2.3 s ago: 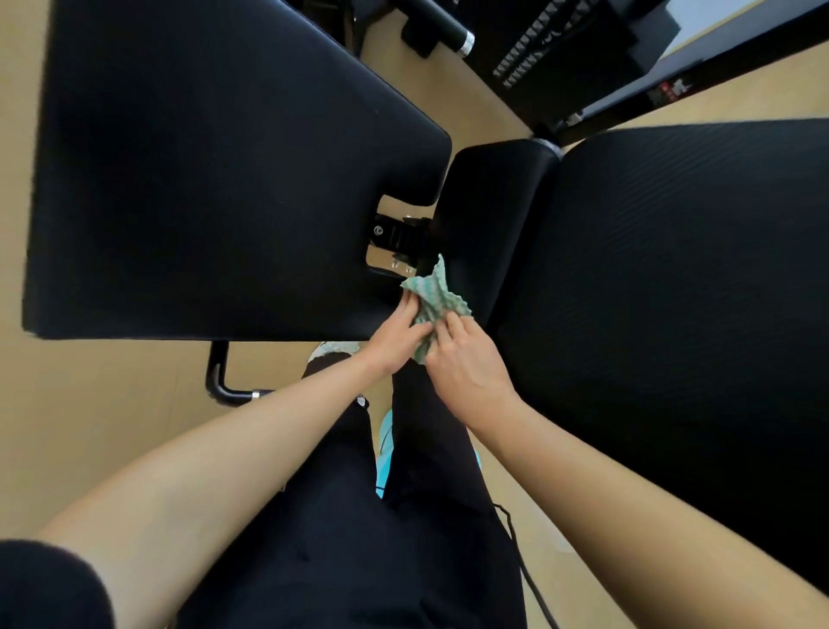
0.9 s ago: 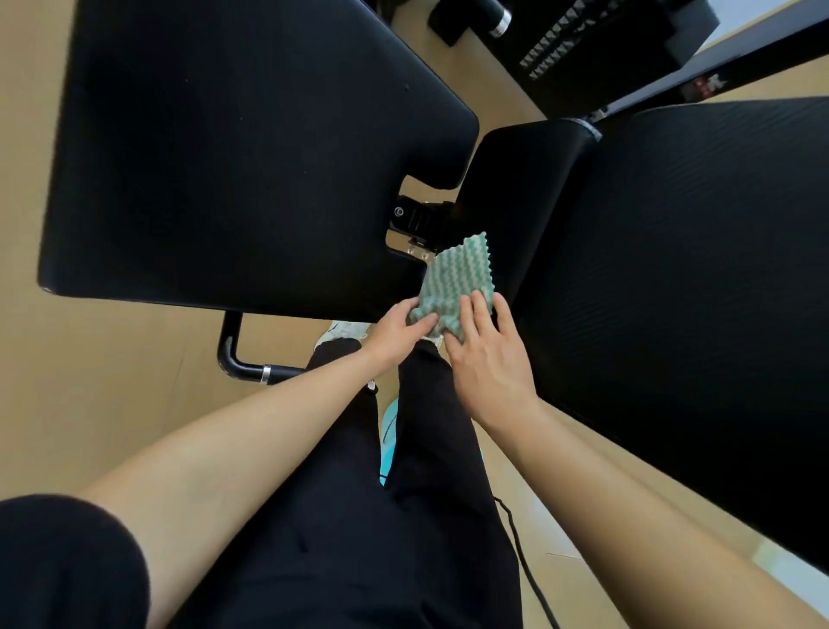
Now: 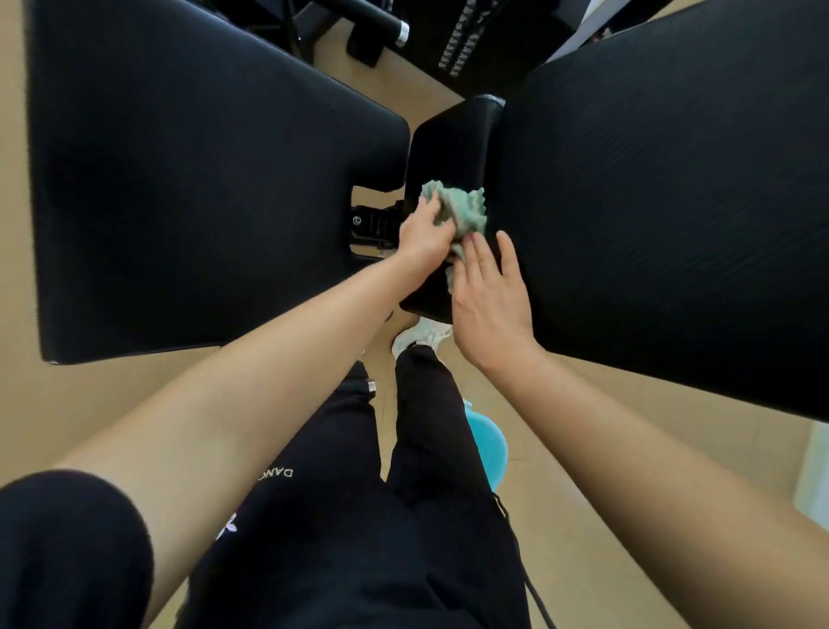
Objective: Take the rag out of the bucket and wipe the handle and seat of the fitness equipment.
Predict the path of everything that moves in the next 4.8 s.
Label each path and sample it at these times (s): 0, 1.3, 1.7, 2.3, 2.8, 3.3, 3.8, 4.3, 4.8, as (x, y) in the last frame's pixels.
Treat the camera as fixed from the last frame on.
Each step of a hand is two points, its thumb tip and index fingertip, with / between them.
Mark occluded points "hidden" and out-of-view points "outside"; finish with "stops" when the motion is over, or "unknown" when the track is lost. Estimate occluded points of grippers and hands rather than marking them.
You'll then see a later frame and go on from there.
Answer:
green striped rag: (457, 214) (456, 273) (449, 293) (407, 302) (452, 301) (451, 296) (426, 366) (392, 416) (334, 524)
left hand: (458, 218)/(445, 195) (468, 291)/(451, 278) (445, 307)/(434, 304) (393, 300)/(394, 297) (456, 304)/(455, 302) (444, 279)/(448, 270) (403, 363)/(420, 360) (380, 396)/(370, 403) (323, 463)/(316, 462)
right hand: (456, 298)/(460, 242) (456, 298)/(426, 298) (462, 318)/(449, 317) unknown

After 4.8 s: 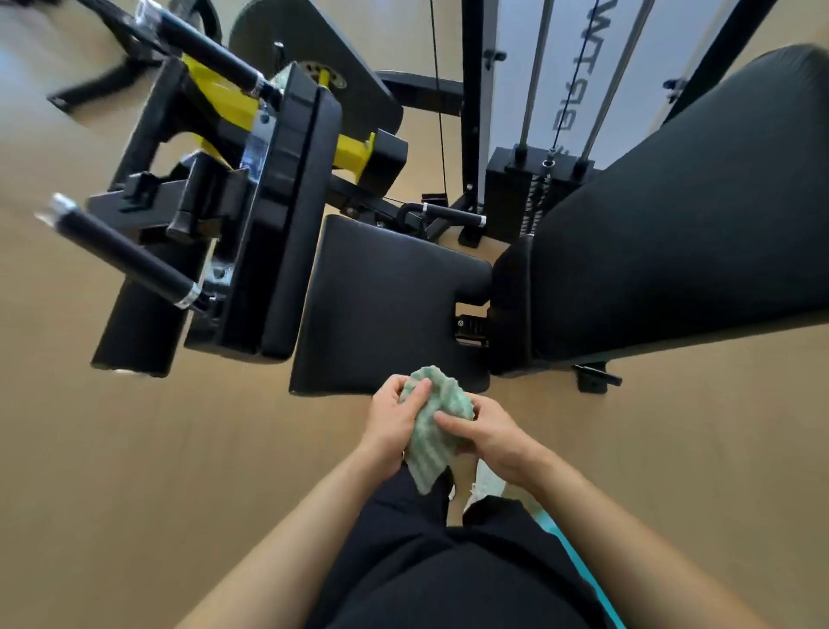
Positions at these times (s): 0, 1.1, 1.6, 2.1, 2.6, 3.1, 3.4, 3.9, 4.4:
green striped rag: (433, 423) (379, 337) (380, 340) (396, 295) (437, 286) (461, 271) (453, 265) (465, 268) (397, 245)
left hand: (427, 383)/(425, 393) (342, 355)/(327, 354) (376, 358)/(367, 338) (393, 297)/(378, 277) (423, 292)/(421, 272) (402, 287)/(383, 264) (407, 291)/(383, 266) (406, 292)/(384, 266) (378, 297)/(334, 280)
right hand: (432, 418)/(429, 408) (408, 289)/(411, 277) (394, 343)/(385, 327) (405, 297)/(409, 275) (435, 292)/(448, 271) (439, 261)/(462, 248) (423, 264)/(438, 243) (446, 258)/(459, 253) (383, 266)/(372, 253)

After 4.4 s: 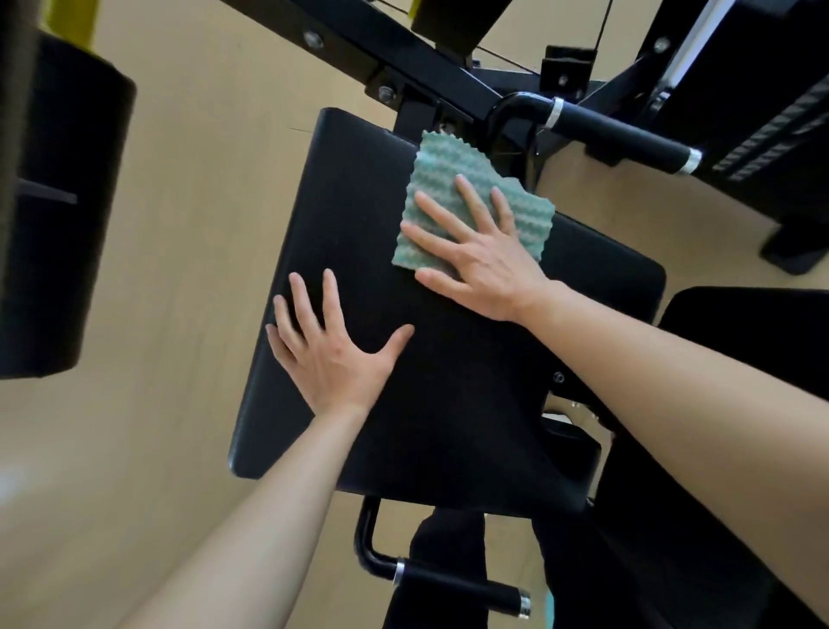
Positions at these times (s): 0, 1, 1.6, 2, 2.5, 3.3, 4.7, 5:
green striped rag: (466, 214) (397, 169) (435, 228) (375, 158) (361, 155) (444, 187) (563, 272) (442, 239)
left hand: (406, 322)/(320, 275) (407, 321)/(327, 282) (333, 305)/(264, 305) stops
right hand: (425, 264)/(408, 220) (353, 196)/(354, 132) (382, 299)/(369, 240) (329, 185)/(325, 124) (311, 216)/(303, 166) (423, 194)/(458, 160) (504, 280)/(526, 234) (380, 279)/(372, 230)

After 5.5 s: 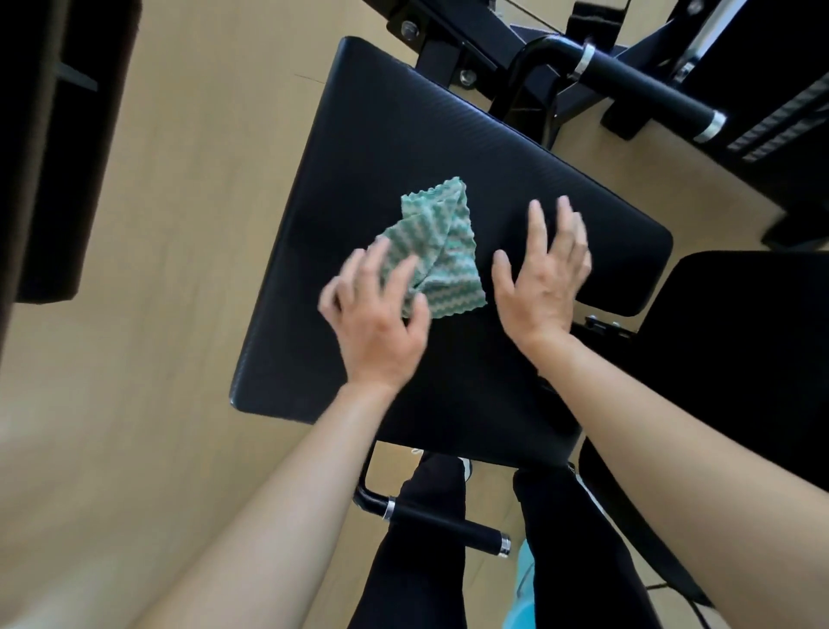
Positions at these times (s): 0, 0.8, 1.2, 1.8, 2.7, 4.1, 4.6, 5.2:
green striped rag: (431, 253) (319, 191) (318, 183) (293, 256) (275, 315) (401, 242) (408, 286) (460, 357)
left hand: (415, 295)/(403, 256) (322, 223)/(271, 223) (338, 147)/(294, 147) (319, 237)/(278, 258) (292, 309)/(249, 305) (456, 294)/(442, 246) (464, 314)/(436, 265) (480, 422)/(481, 370)
right hand: (502, 251)/(535, 205) (496, 254)/(542, 199) (435, 282)/(471, 197) (441, 288)/(473, 201) (441, 287)/(477, 204) (483, 293)/(507, 227) (535, 260)/(601, 207) (566, 258)/(598, 222)

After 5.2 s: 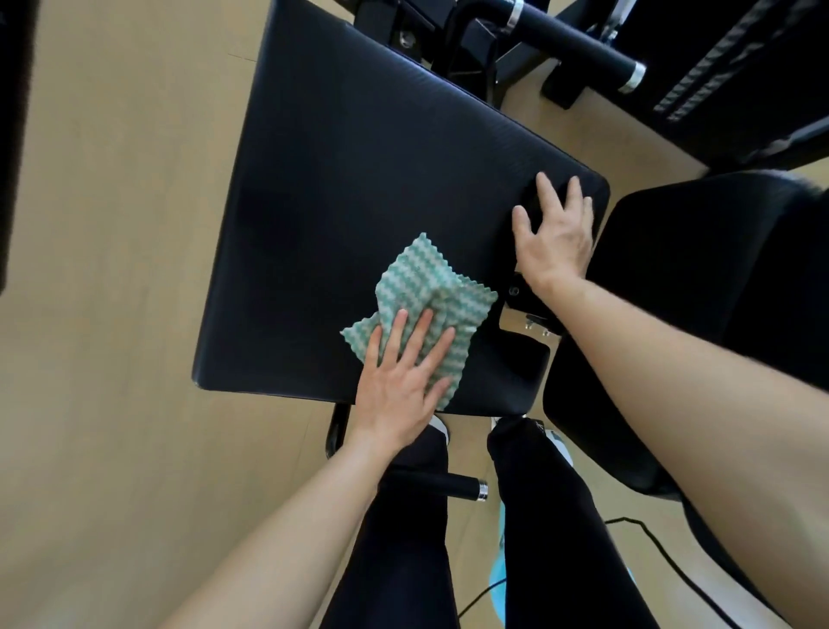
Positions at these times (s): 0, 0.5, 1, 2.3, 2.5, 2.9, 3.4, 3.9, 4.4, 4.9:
green striped rag: (425, 315) (440, 289) (468, 284) (413, 360) (337, 341) (391, 358) (291, 342) (310, 349) (483, 365) (474, 386)
left hand: (449, 375)/(446, 325) (423, 301)/(400, 250) (453, 324)/(457, 273) (335, 404)/(359, 364) (275, 391)/(280, 354) (358, 391)/(363, 355) (243, 387)/(242, 351) (293, 402)/(288, 362) (469, 402)/(491, 366) (431, 409)/(446, 412)
right hand: (515, 210)/(542, 173) (439, 310)/(449, 260) (462, 326)/(498, 284) (389, 392)/(397, 348) (317, 377)/(308, 337) (373, 400)/(395, 357) (286, 392)/(278, 359) (343, 392)/(320, 361) (477, 408)/(510, 379) (462, 421)/(501, 407)

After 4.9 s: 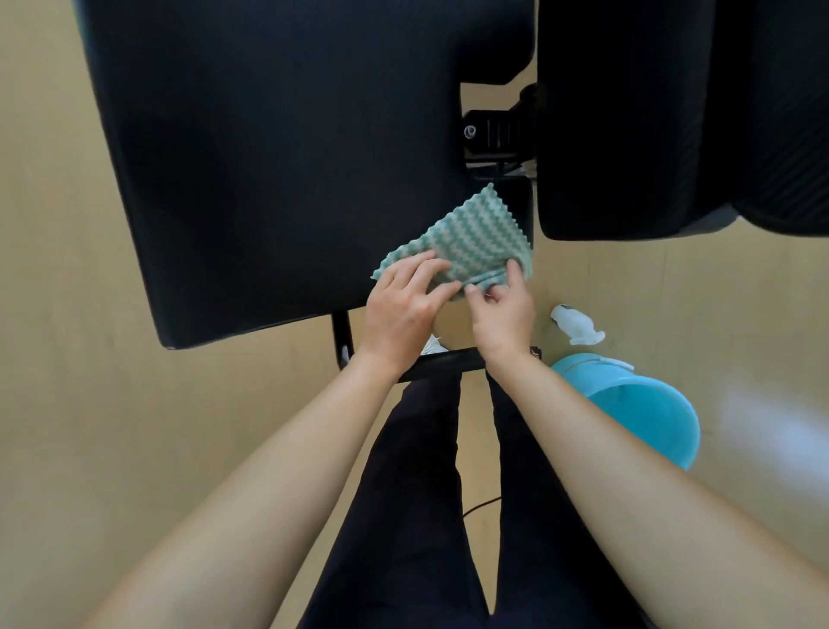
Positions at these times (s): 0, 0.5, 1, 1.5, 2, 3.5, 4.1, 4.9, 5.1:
green striped rag: (466, 246) (374, 284) (238, 321) (422, 394) outside outside outside outside outside
left hand: (431, 285)/(448, 284) (311, 319)/(327, 319) (194, 378)/(205, 369) (377, 420)/(390, 412) (244, 605)/(260, 615) outside outside outside outside
right hand: (468, 289)/(503, 263) (391, 301)/(391, 301) (251, 331)/(245, 333) (444, 317)/(438, 334) outside outside outside outside outside

